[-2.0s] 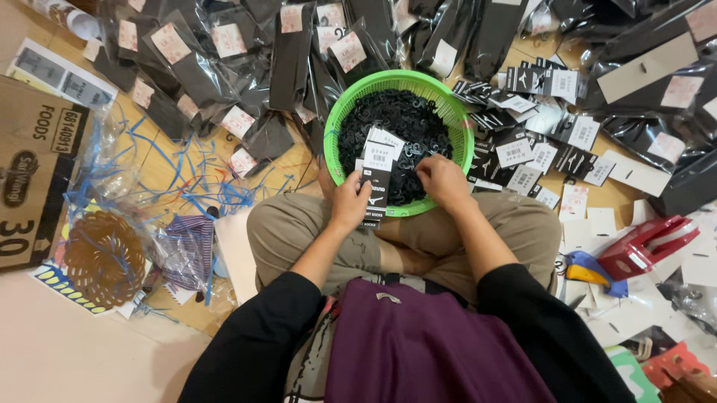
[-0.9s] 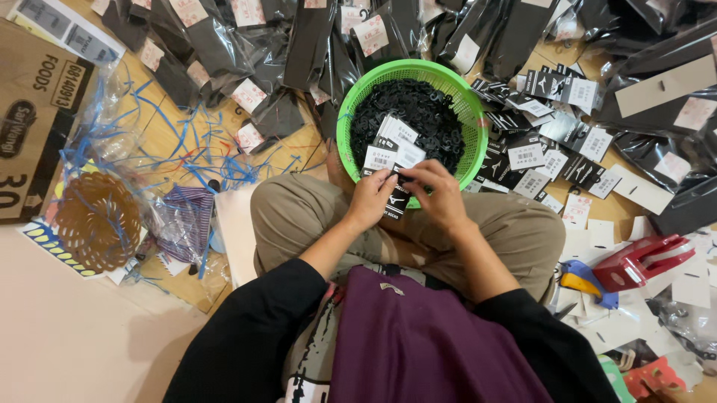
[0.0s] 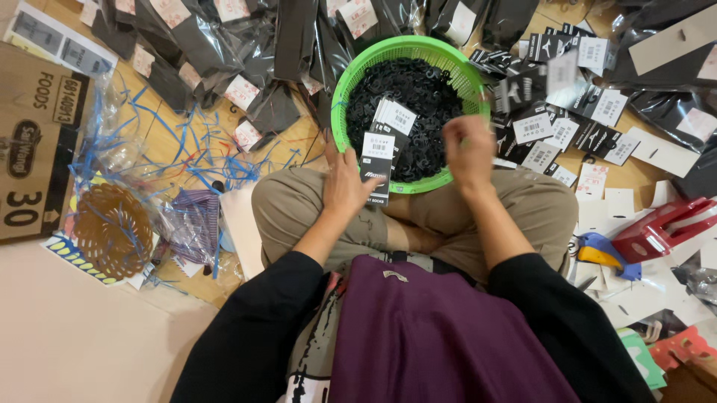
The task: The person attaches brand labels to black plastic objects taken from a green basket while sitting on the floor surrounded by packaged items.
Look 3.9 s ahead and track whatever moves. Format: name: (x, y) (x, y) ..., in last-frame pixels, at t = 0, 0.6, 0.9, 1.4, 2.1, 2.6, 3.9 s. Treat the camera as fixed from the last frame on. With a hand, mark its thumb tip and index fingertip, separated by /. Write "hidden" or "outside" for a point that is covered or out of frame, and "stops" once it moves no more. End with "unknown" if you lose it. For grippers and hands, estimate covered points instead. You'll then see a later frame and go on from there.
black and white brand label: (538, 83) (552, 88) stops
black and white brand label: (375, 168) (373, 154) (382, 153) (398, 160) (514, 120) (503, 132) (503, 132)
black and white brand label: hidden hidden hidden hidden (380, 162) (385, 157) (412, 161)
left hand: (383, 174)/(355, 158) (362, 157)/(360, 163) (387, 157)/(387, 156) (387, 164)/(392, 161) (387, 177)/(363, 156) (373, 161)/(371, 166) (405, 158)/(411, 140)
right hand: (447, 130)/(444, 131) (422, 146)/(424, 142) (391, 157)/(391, 151) (409, 166)/(411, 165) (457, 119)/(459, 123) (428, 164)/(429, 163) (413, 157)/(422, 149)

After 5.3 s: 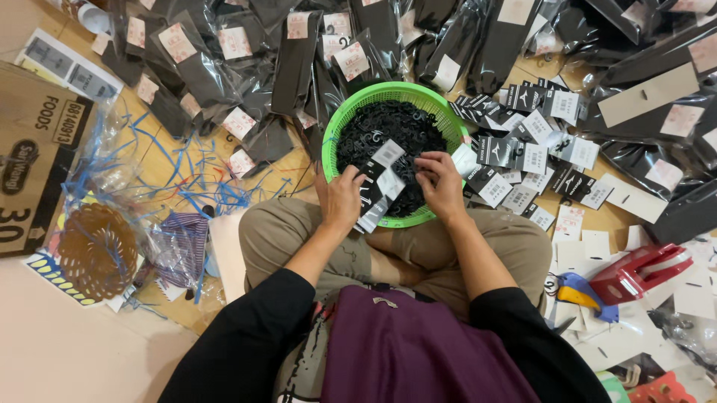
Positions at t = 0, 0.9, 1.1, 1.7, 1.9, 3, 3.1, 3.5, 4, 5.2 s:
black and white brand label: (374, 170) (407, 179) (492, 125) hidden hidden hidden hidden hidden hidden hidden
black and white brand label: hidden hidden hidden (409, 143) (405, 150) (405, 150) (403, 145) (542, 105) hidden hidden
black and white brand label: hidden hidden hidden (385, 176) (378, 189) (482, 131) (516, 127) hidden hidden hidden
black and white brand label: hidden hidden hidden hidden hidden hidden hidden (377, 173) (377, 169) (430, 156)
stack of brand labels: (380, 199) (386, 192) (402, 188) (391, 191) (391, 190) (394, 191) (391, 185) (384, 197) (386, 193) (389, 192)
left hand: (363, 178)/(358, 179) (405, 187)/(406, 168) (406, 176)/(406, 160) (376, 175)/(369, 178) (368, 183)/(364, 175) (401, 169)/(398, 163) (399, 185)/(387, 171) (370, 177)/(366, 171) (372, 175)/(370, 180) (395, 166)/(397, 162)
right hand: (419, 175)/(417, 161) (405, 179)/(412, 171) (473, 140)/(483, 131) (428, 179)/(429, 177) (421, 182)/(423, 176) (463, 149)/(461, 144) (420, 171)/(416, 164) (460, 159)/(462, 140) (418, 178)/(423, 175) (436, 160)/(438, 163)

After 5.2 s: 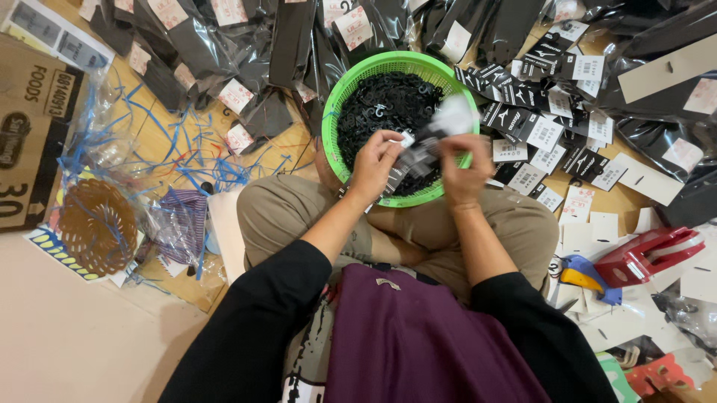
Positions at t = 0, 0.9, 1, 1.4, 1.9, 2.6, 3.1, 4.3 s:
black and white brand label: (437, 134) (548, 142) stops
black and white brand label: hidden (372, 146) (372, 141) (400, 160) (388, 158) (403, 163) (477, 121) hidden
stack of brand labels: (393, 171) (378, 183) (378, 178) (373, 166) (396, 170) (375, 163) (386, 170) (376, 176)
left hand: (399, 145)/(402, 140) (361, 161)/(355, 150) (366, 157)/(359, 153) (390, 169)/(393, 157) (384, 168)/(383, 158) (391, 168)/(395, 165) (389, 146)/(389, 138) (389, 161)/(392, 161)
right hand: (443, 139)/(445, 142) (416, 172)/(421, 169) (419, 166)/(422, 155) (410, 162)/(408, 155) (416, 174)/(416, 171) (402, 163)/(408, 158) (467, 129)/(479, 126) (398, 168)/(392, 153)

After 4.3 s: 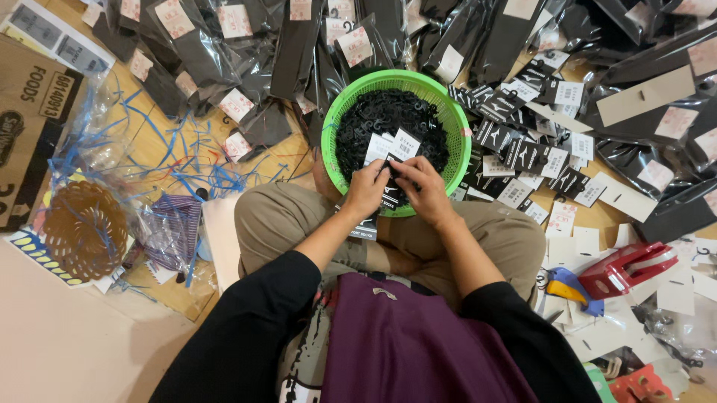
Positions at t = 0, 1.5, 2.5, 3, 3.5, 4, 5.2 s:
black and white brand label: (397, 165) (525, 119) (525, 119) (525, 119) hidden hidden hidden
black and white brand label: hidden (387, 163) (404, 164) (450, 146) hidden hidden hidden
black and white brand label: hidden hidden hidden hidden (378, 152) (398, 162) hidden
stack of brand labels: (373, 185) (378, 197) (380, 194) (382, 194) (379, 200) stops
left hand: (386, 170)/(389, 170) (386, 179)/(362, 158) (396, 173)/(395, 175) (401, 155)/(403, 148) (369, 161)/(362, 158) (393, 169)/(392, 170) (371, 159)/(364, 162)
right hand: (396, 177)/(391, 162) (418, 180)/(421, 178) (401, 171)/(409, 167) (452, 145)/(456, 143) (413, 188)/(415, 184) (410, 167)/(408, 153) (415, 181)/(412, 176)

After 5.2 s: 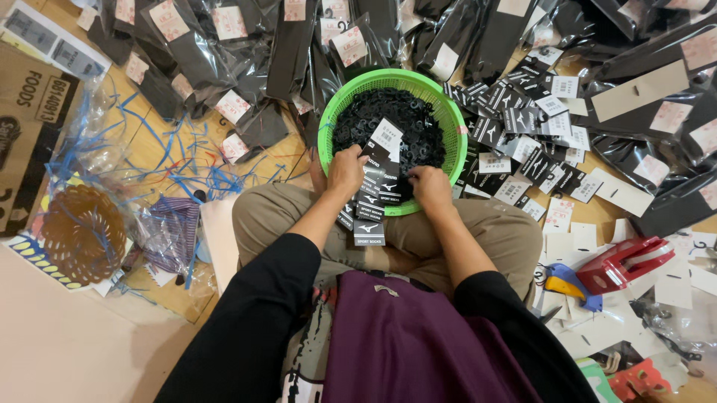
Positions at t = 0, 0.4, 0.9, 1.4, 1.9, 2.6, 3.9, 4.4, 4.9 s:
black and white brand label: (376, 151) (374, 143) (397, 159) (405, 162) (537, 134) hidden hidden hidden hidden
black and white brand label: hidden hidden hidden (375, 160) (375, 161) (389, 163) (521, 142) stops
black and white brand label: hidden hidden hidden hidden hidden hidden (394, 166) (391, 158) (388, 149)
left hand: (367, 159)/(360, 162) (369, 159)/(366, 157) (391, 169)/(389, 166) (398, 175)/(398, 166) (381, 155)/(368, 151) (386, 168)/(382, 165) (409, 174)/(380, 157) (383, 166)/(375, 166) (381, 164)/(381, 156)
right hand: (412, 180)/(409, 176) (418, 160)/(426, 160) (410, 160)/(410, 153) (404, 167)/(410, 163) (469, 134)/(479, 130) (409, 164)/(411, 151) (427, 164)/(423, 157) (422, 175)/(422, 178) (418, 158)/(418, 157)

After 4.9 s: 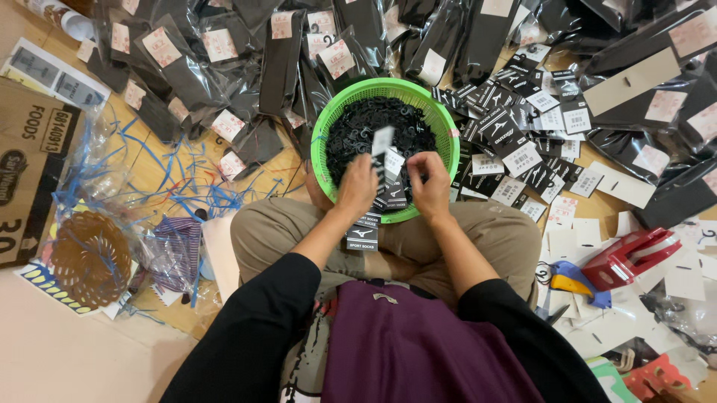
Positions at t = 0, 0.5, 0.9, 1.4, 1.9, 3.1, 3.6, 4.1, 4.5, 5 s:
black and white brand label: (380, 157) (397, 166) (397, 175) (514, 141) stops
black and white brand label: hidden hidden hidden hidden (390, 165) (389, 172) (440, 145) (473, 141) stops
black and white brand label: hidden hidden hidden hidden hidden hidden hidden (372, 171) (381, 162) (393, 167)
left hand: (374, 171)/(374, 164) (385, 173)/(387, 175) (389, 176)/(395, 163) (376, 191)/(361, 166) (382, 166)/(379, 175) (381, 177)/(382, 176) (384, 157)/(385, 153) (374, 186)/(354, 163) (376, 169)/(373, 167) (383, 174)/(385, 171)
right hand: (410, 164)/(410, 162) (393, 172)/(395, 164) (396, 175)/(402, 169) (412, 185)/(411, 187) (407, 162)/(409, 160) (390, 183)/(394, 175) (442, 146)/(442, 144) (419, 182)/(417, 181) (401, 170)/(396, 165) (389, 180)/(392, 172)

